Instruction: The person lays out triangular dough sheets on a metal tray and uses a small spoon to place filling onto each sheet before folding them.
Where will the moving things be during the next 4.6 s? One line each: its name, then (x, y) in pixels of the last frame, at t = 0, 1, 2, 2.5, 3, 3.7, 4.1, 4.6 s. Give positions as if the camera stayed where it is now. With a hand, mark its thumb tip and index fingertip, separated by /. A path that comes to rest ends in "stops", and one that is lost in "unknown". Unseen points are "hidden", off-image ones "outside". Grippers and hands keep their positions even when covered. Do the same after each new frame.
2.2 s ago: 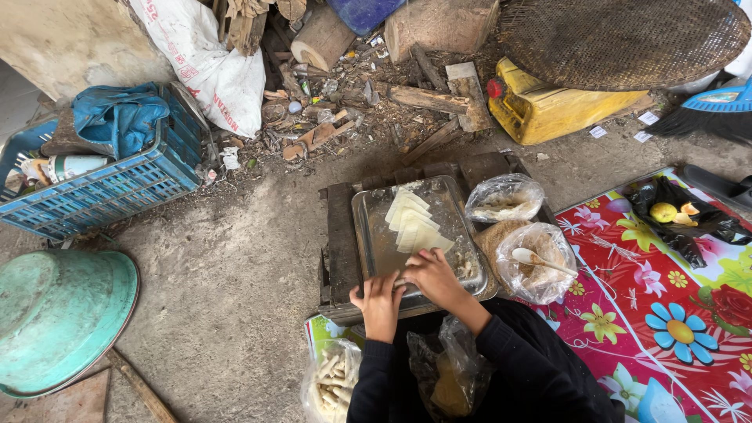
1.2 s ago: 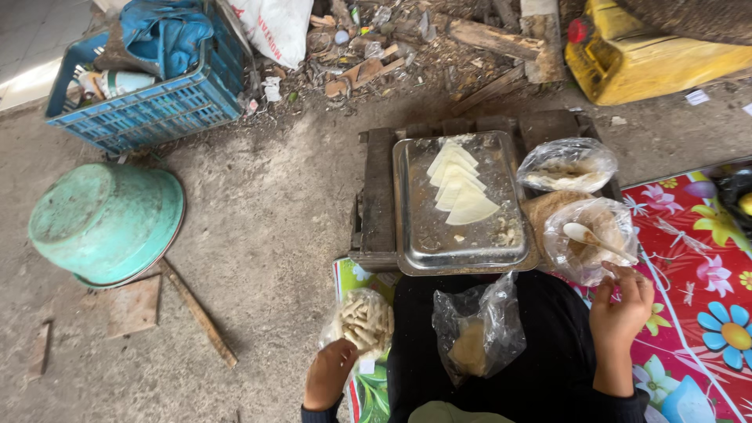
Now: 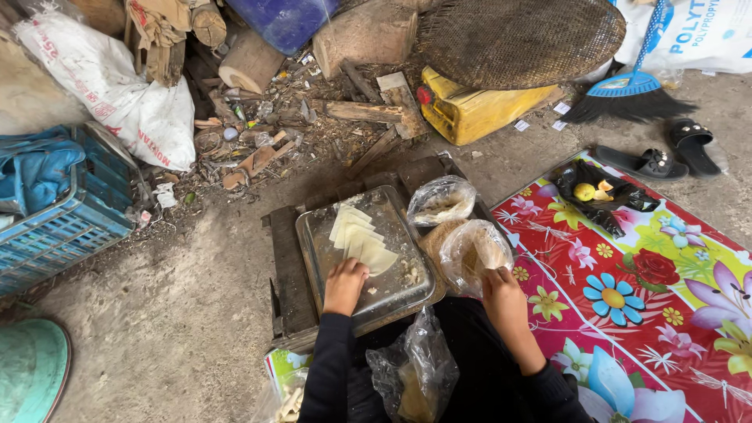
small white spoon: (484, 261) (392, 279) (493, 259) (483, 263) stops
triangular dough sheet: (377, 258) (374, 283) (376, 280) (378, 282) (375, 281) stops
left hand: (366, 276)/(363, 275) (363, 303)/(361, 299) (379, 300)/(375, 288) (375, 298)/(373, 291) (372, 298)/(371, 292) (374, 303)/(374, 292) (372, 295)/(370, 290) (368, 280)/(368, 278)
right hand: (486, 278)/(486, 274) (413, 275)/(413, 271) (515, 258)/(517, 259) (404, 306)/(402, 292) (389, 304)/(391, 288) (390, 295)/(378, 275) (382, 296)/(374, 277) (378, 276)/(375, 269)

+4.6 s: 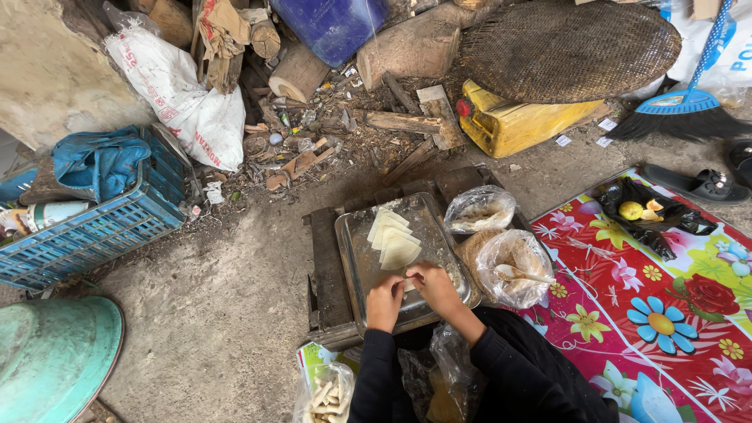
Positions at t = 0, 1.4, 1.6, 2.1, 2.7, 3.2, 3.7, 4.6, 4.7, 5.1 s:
triangular dough sheet: (408, 282) (406, 274) (403, 274) (401, 274) (403, 275) (405, 272) (384, 277) hidden hidden hidden
left hand: (402, 283)/(402, 280) (407, 283)/(401, 280) (403, 279)/(402, 279) (401, 279)/(402, 275) (399, 282)/(401, 270) (402, 282)/(400, 270) (386, 283)/(378, 275) (383, 294)/(382, 285) (389, 279)/(389, 267) (389, 257)/(386, 256)
right hand: (412, 279)/(410, 272) (408, 278)/(411, 275) (406, 283)/(409, 276) (413, 278)/(408, 271) (408, 278)/(405, 268) (415, 273)/(409, 268) (508, 283)/(518, 270) (525, 275)/(534, 275) (526, 276)/(534, 274) (527, 279)/(526, 276)

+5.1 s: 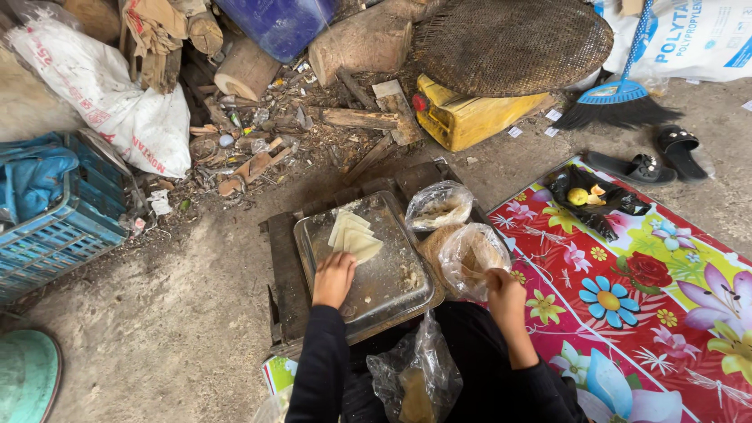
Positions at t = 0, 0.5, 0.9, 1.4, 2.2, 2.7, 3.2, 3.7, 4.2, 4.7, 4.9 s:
small white spoon: (478, 266) (484, 275) (399, 285) (426, 273) (479, 269) stops
triangular dough sheet: (363, 248) (380, 288) (381, 287) (381, 287) (385, 293) (379, 296) (383, 288) (377, 286) stops
triangular dough sheet: (355, 237) (362, 258) stops
left hand: (354, 265)/(350, 264) (377, 315)/(373, 304) (370, 309)/(369, 303) (384, 305)/(379, 292) (378, 312)/(378, 304) (381, 315)/(377, 305) (377, 293)/(377, 290) (376, 297)/(372, 294) (375, 295)/(370, 290) stops
right hand: (490, 274)/(489, 270) (518, 282)/(509, 280) (422, 289)/(419, 283) (456, 279)/(452, 280) (403, 321)/(399, 312) (390, 315)/(386, 300) (384, 290)/(385, 286) (384, 288)/(385, 286) (385, 288)/(380, 280) stops

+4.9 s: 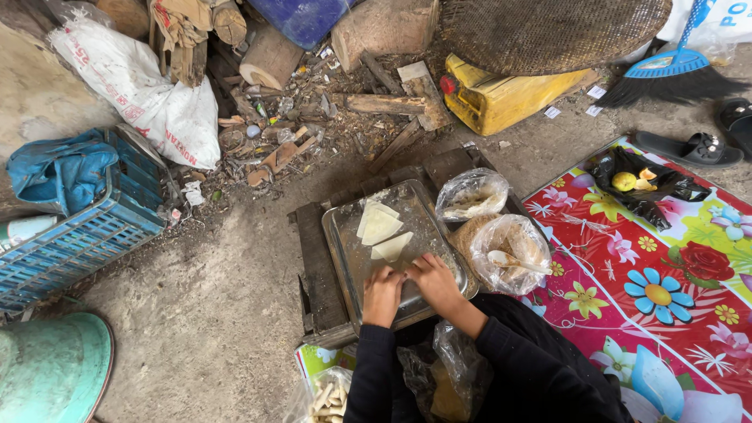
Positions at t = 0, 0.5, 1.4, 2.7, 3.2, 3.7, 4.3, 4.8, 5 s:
small white spoon: (513, 261) (513, 261) (513, 261) (508, 264) (508, 269) (512, 266) (516, 260) (528, 260) (488, 263)
triangular dough sheet: (404, 273) (403, 271) (401, 269) (317, 418) hidden hidden hidden hidden hidden
triangular dough sheet: (391, 247) (391, 247) (391, 247) (391, 247) (392, 284) (402, 266) (417, 265) stops
left hand: (403, 280)/(401, 276) (402, 278)/(400, 275) (406, 282)/(400, 267) (321, 419)/(308, 404) (391, 312)/(387, 304) (394, 262)/(392, 258) (397, 250)/(396, 238) (404, 292)/(403, 283) (395, 292)/(390, 282)
right hand: (417, 280)/(407, 269) (414, 277)/(407, 269) (414, 270)/(406, 261) (509, 283)/(514, 272) (519, 290)/(524, 271) (525, 277)/(528, 268) (533, 266)/(531, 264) (557, 268)/(553, 265) (518, 265)/(512, 261)

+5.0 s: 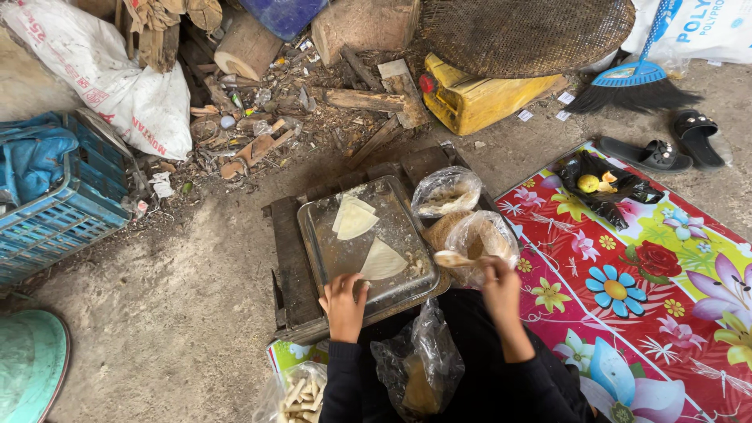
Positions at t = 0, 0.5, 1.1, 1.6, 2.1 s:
small white spoon: (458, 260) (478, 263) stops
left hand: (366, 288)/(361, 278) (359, 286)/(357, 278) (263, 407)/(255, 391) (292, 350)/(284, 332) (366, 281)/(356, 276)
right hand: (487, 263)/(482, 259) (418, 278)/(408, 270) (501, 268)/(504, 244) (483, 286)/(481, 279) (394, 277)/(395, 261)

